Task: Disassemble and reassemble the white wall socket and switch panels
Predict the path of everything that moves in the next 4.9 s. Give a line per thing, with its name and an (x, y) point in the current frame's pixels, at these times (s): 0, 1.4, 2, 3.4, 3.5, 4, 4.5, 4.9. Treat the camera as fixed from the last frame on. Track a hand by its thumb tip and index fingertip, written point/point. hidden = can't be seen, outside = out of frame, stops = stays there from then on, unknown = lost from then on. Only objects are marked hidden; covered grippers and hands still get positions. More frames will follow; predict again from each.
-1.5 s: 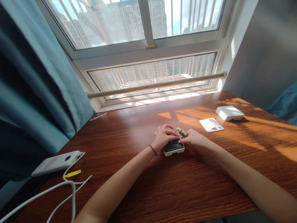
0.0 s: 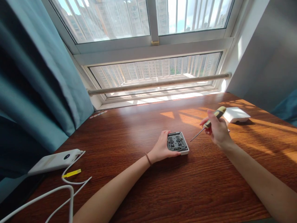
yellow and black screwdriver: (208, 123) (185, 123) (188, 123) (190, 123) (189, 123) (190, 124) (187, 125) (188, 122)
right hand: (207, 113)/(202, 123) (177, 122)/(183, 126) (184, 123)/(190, 126) (187, 126)/(191, 126) (186, 123)/(189, 125) (188, 128)/(189, 128) (186, 130)/(183, 125) (184, 122)/(188, 123)

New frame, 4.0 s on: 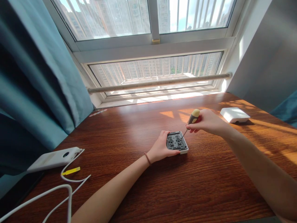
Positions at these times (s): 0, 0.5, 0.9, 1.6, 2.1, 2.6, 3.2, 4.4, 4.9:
right hand: (187, 127)/(188, 128) (186, 130)/(182, 125) (183, 121)/(188, 123) (183, 121)/(188, 123) (189, 127)/(188, 125) (183, 125)/(181, 118) (185, 120)/(187, 120) (188, 130)/(186, 126) (188, 128)/(184, 123)

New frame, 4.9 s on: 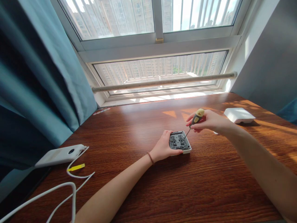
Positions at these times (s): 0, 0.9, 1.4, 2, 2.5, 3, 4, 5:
yellow and black screwdriver: hidden hidden hidden hidden hidden (208, 134) (205, 133) (209, 141)
right hand: (191, 128)/(188, 123) (192, 129)/(188, 121) (189, 124)/(188, 121) (190, 130)/(192, 130) (196, 115)/(199, 116) (200, 129)/(200, 127) (198, 132)/(197, 128) (216, 127)/(221, 127)

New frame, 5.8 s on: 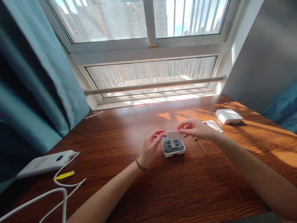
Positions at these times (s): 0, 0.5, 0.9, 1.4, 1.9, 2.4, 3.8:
white rocker button: (174, 136) (170, 137) (168, 134) (168, 134) (176, 140) stops
left hand: (163, 135)/(165, 133) (169, 140)/(166, 142) (166, 141)/(166, 141) (167, 142)/(167, 142) (171, 153)/(175, 145) (171, 153)/(178, 145) (173, 155)/(178, 147)
right hand: (179, 132)/(179, 133) (173, 131)/(170, 129) (174, 134)/(170, 130) (174, 133)/(172, 131) (175, 133)/(174, 134) (174, 134)/(172, 132) (175, 140)/(174, 135)

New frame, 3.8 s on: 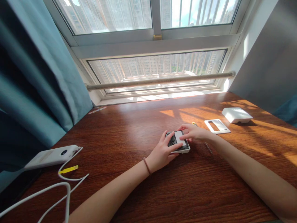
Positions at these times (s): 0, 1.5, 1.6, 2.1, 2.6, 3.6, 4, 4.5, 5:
white rocker button: (220, 125) (217, 119) (208, 121) (173, 138) (171, 129) (176, 142) (171, 140) stops
left hand: (177, 154)/(183, 145) (175, 149)/(168, 130) (170, 140)/(167, 130) (170, 135)/(170, 138) (171, 136)/(168, 137) (177, 154)/(173, 135) (174, 147)/(169, 133) (177, 149)/(171, 133) (174, 142)/(171, 134)
right hand: (179, 139)/(178, 132) (213, 122)/(216, 118) (204, 124)/(206, 119) (179, 136)/(177, 133) (181, 144)/(179, 135) (186, 138)/(183, 138) (188, 133)/(185, 134) (185, 137)/(183, 138) (182, 144)/(177, 140)

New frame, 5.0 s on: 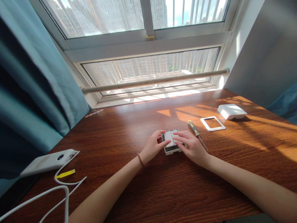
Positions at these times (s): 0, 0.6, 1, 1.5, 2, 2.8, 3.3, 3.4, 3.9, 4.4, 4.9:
white rocker button: (175, 138) (175, 138) (175, 138) (175, 138) (175, 138) (175, 138) (175, 138) (177, 138) (176, 131) (174, 131) (174, 130)
white rocker button: (168, 138) (168, 138) (168, 139) (170, 139) (170, 139) (170, 139) (170, 139) (170, 139) (168, 133) (166, 131) (166, 130)
white square switch frame: (213, 124) (213, 124) (213, 124) (212, 123) (211, 118) (170, 135) (174, 130) (174, 129) (172, 133) stops
left hand: (170, 141)/(167, 133) (169, 138)/(167, 134) (169, 137)/(167, 134) (172, 157)/(166, 132) (173, 153)/(166, 129) (160, 132)/(164, 132) (171, 155)/(165, 128) (172, 157)/(167, 130) (171, 146)/(164, 127) (168, 143)/(164, 125) (166, 137)/(167, 129)
right hand: (178, 142)/(172, 140) (176, 144)/(171, 143) (176, 144)/(171, 142) (207, 121)/(209, 116) (204, 122)/(213, 110) (183, 138)/(180, 133) (186, 132)/(184, 127) (185, 132)/(184, 127) (183, 136)/(180, 132) (185, 135)/(179, 133) (181, 143)/(178, 128)

